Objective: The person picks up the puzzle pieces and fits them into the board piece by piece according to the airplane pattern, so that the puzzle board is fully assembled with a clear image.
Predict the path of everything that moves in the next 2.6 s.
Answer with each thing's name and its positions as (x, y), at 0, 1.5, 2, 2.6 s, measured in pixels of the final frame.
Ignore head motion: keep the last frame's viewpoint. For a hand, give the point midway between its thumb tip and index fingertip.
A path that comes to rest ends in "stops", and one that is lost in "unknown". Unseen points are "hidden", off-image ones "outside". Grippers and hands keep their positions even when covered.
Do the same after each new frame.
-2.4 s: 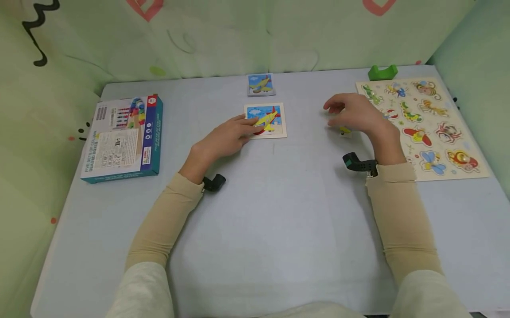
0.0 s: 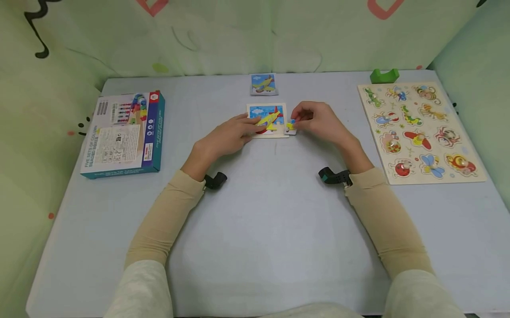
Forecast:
small yellow and blue airplane puzzle piece: (291, 127) (278, 126) stops
right hand: (300, 123) (285, 126) stops

